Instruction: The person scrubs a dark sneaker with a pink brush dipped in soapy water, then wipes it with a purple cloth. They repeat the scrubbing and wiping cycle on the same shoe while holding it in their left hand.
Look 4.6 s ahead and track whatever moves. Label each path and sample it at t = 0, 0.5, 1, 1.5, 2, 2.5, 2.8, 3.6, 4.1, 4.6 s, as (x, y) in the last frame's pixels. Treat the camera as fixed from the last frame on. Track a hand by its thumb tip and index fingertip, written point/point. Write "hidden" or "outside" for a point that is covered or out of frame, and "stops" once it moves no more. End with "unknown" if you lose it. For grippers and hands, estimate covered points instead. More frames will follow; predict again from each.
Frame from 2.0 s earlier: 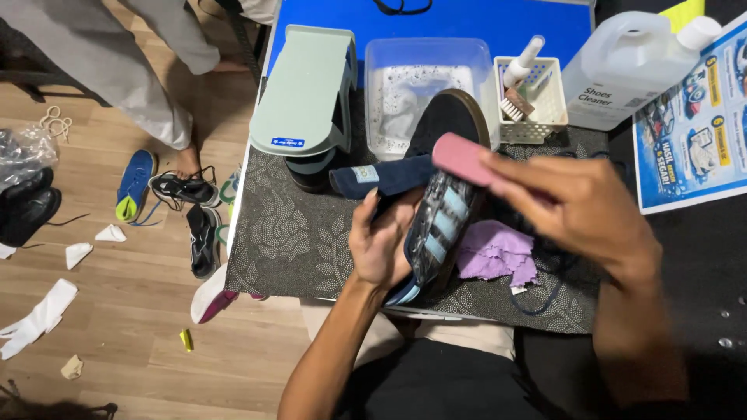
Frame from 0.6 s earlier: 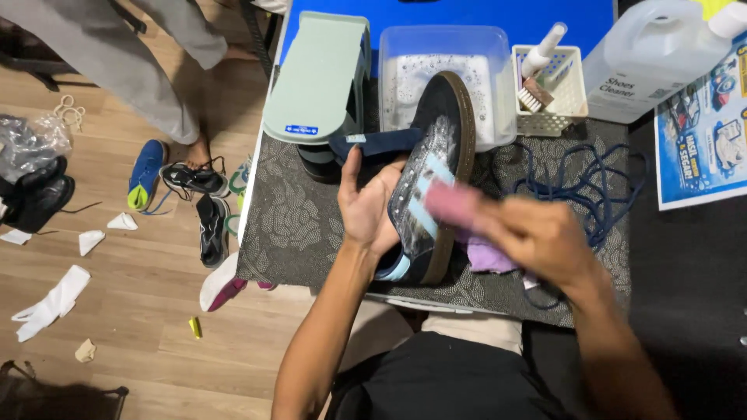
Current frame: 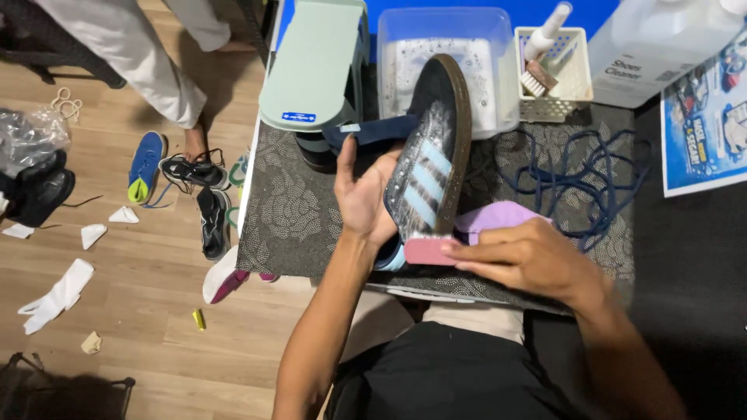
pink brush: (449, 252) (462, 235) (467, 227) (484, 192) (502, 141) (496, 171) (507, 137) (478, 157) (475, 171) (481, 167)
left hand: (345, 140)/(425, 138) (347, 137)/(426, 136) (348, 138)/(426, 137) (352, 140)/(430, 139) (355, 145)/(433, 146) (363, 153)/(446, 147) (368, 153)/(443, 142) (364, 155)/(436, 144) stops
right hand: (471, 249)/(461, 235) (484, 253)/(470, 234) (488, 247)/(474, 228) (500, 210)/(486, 190) (519, 189)/(502, 165) (510, 205)/(493, 183) (500, 192)/(487, 164) (477, 214)/(481, 213) (474, 219)/(467, 212) (474, 215)/(471, 216)

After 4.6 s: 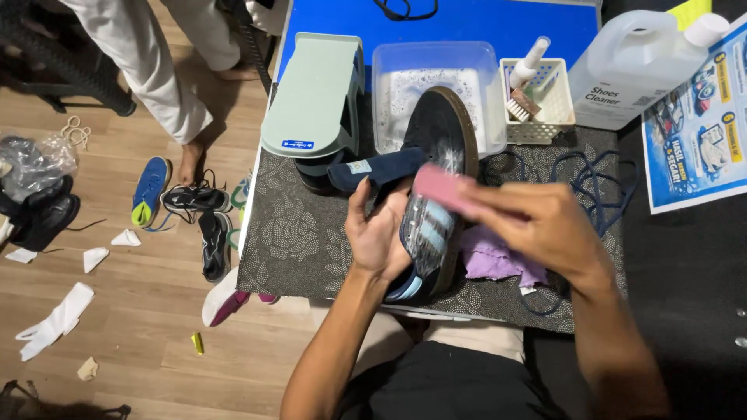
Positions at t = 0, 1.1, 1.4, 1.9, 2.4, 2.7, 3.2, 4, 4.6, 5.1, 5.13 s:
dark sneaker with light blue stripes: (433, 195) (420, 196) (419, 195) (432, 199) (448, 209) (447, 212) (454, 203) (444, 197) (453, 193) (449, 205) (448, 205)
pink brush: (458, 194) (483, 136) (521, 147) stops
purple cloth: (500, 257) (500, 257) (500, 257) (496, 264) (464, 159) (447, 175) (499, 204) (464, 227) (442, 209) (473, 242) (475, 242)
left hand: (365, 182)/(430, 166) (346, 178)/(424, 163) (344, 176)/(421, 163) (364, 192)/(431, 172) (396, 205)/(446, 178) (380, 205)/(445, 180) (389, 218)/(450, 180) (384, 221)/(441, 176) (397, 236)/(413, 204) (383, 215)/(435, 182) (381, 212)/(434, 179)
right hand: (468, 235)/(465, 235) (483, 169)/(481, 139) (508, 168)/(515, 134) (499, 272)/(494, 257) (501, 196)/(485, 145) (463, 194)/(444, 160) (520, 261)/(506, 193) (484, 284)/(465, 214) (453, 231)/(442, 201) (475, 271)/(476, 232) (479, 264)/(477, 233)

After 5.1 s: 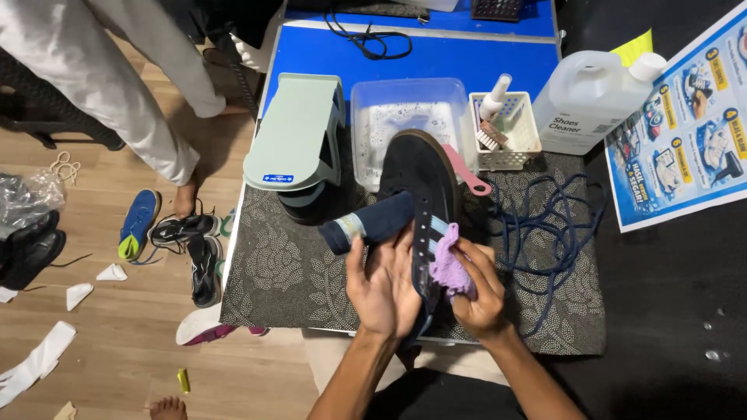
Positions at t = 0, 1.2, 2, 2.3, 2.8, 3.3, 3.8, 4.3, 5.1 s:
dark sneaker with light blue stripes: (421, 228) (433, 219) (425, 223) (422, 208) (409, 209) (409, 208) (404, 200) (376, 226) (405, 209)
purple cloth: (451, 262) (409, 246) (410, 259) (425, 270) (477, 245) (445, 243) (426, 200) (474, 300) (491, 311)
left hand: (357, 236)/(407, 203) (370, 234)/(413, 216) (363, 237)/(412, 218) (347, 208)/(410, 185) (356, 208)/(394, 178) (380, 209)/(401, 182) (418, 263)/(400, 237) (378, 262)/(379, 225) (415, 246)/(396, 207)
right hand: (454, 284)/(452, 253) (420, 266)/(406, 238) (430, 285)/(421, 249) (431, 287)/(421, 266) (484, 246)/(474, 216) (452, 258)/(441, 225) (433, 227)/(416, 198) (484, 297)/(467, 263) (543, 211)/(544, 208)

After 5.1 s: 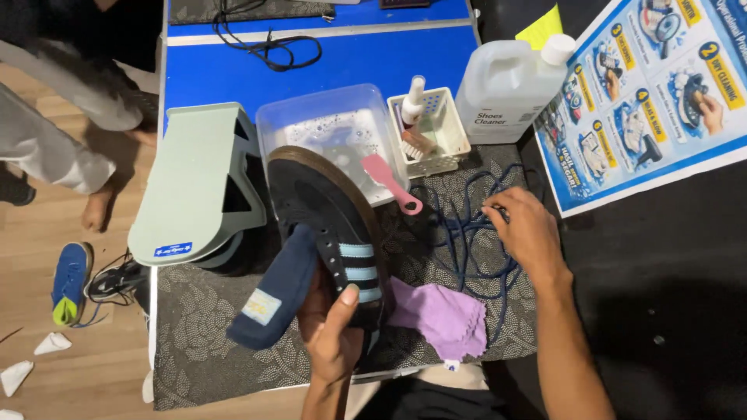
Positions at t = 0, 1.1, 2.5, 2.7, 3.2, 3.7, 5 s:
dark sneaker with light blue stripes: (333, 251) (367, 264) (374, 264) (368, 256) (365, 266) (369, 261) (356, 265)
small black pick tool: (502, 213) (388, 295) (430, 292) (432, 297) (414, 322) (407, 325) (418, 320)
left hand: (349, 294)/(325, 249) (422, 333)/(423, 298) (413, 334)/(394, 285) (398, 330)/(388, 289) (399, 341)/(388, 294) (399, 330)/(389, 306) (378, 336)/(368, 287)
right hand: (484, 212)/(485, 209) (397, 303)/(389, 293) (394, 283)/(393, 281) (402, 288)/(403, 292) (386, 319)/(391, 312) (377, 317)/(380, 309) (394, 321)/(393, 320)

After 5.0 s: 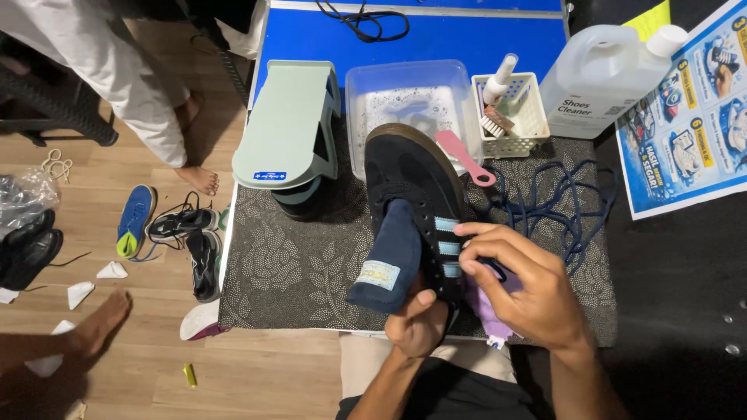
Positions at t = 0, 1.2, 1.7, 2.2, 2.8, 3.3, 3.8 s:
dark sneaker with light blue stripes: (418, 224) (420, 223) (416, 221) (418, 214) (401, 232) (397, 263) (406, 207)
small black pick tool: (490, 266) (482, 273) (476, 265) (490, 305) (484, 290) hidden hidden
left hand: (430, 292)/(425, 247) (413, 292)/(413, 259) (410, 278)/(411, 246) (407, 278)/(405, 233) (382, 287)/(392, 235) (374, 270)/(369, 227) (400, 208)/(401, 173)
right hand: (466, 263)/(463, 263) (462, 264)/(459, 267) (468, 258)/(462, 262) (467, 287)/(461, 287) (483, 284)/(478, 283) (527, 207)/(533, 177) (476, 172)/(473, 154)

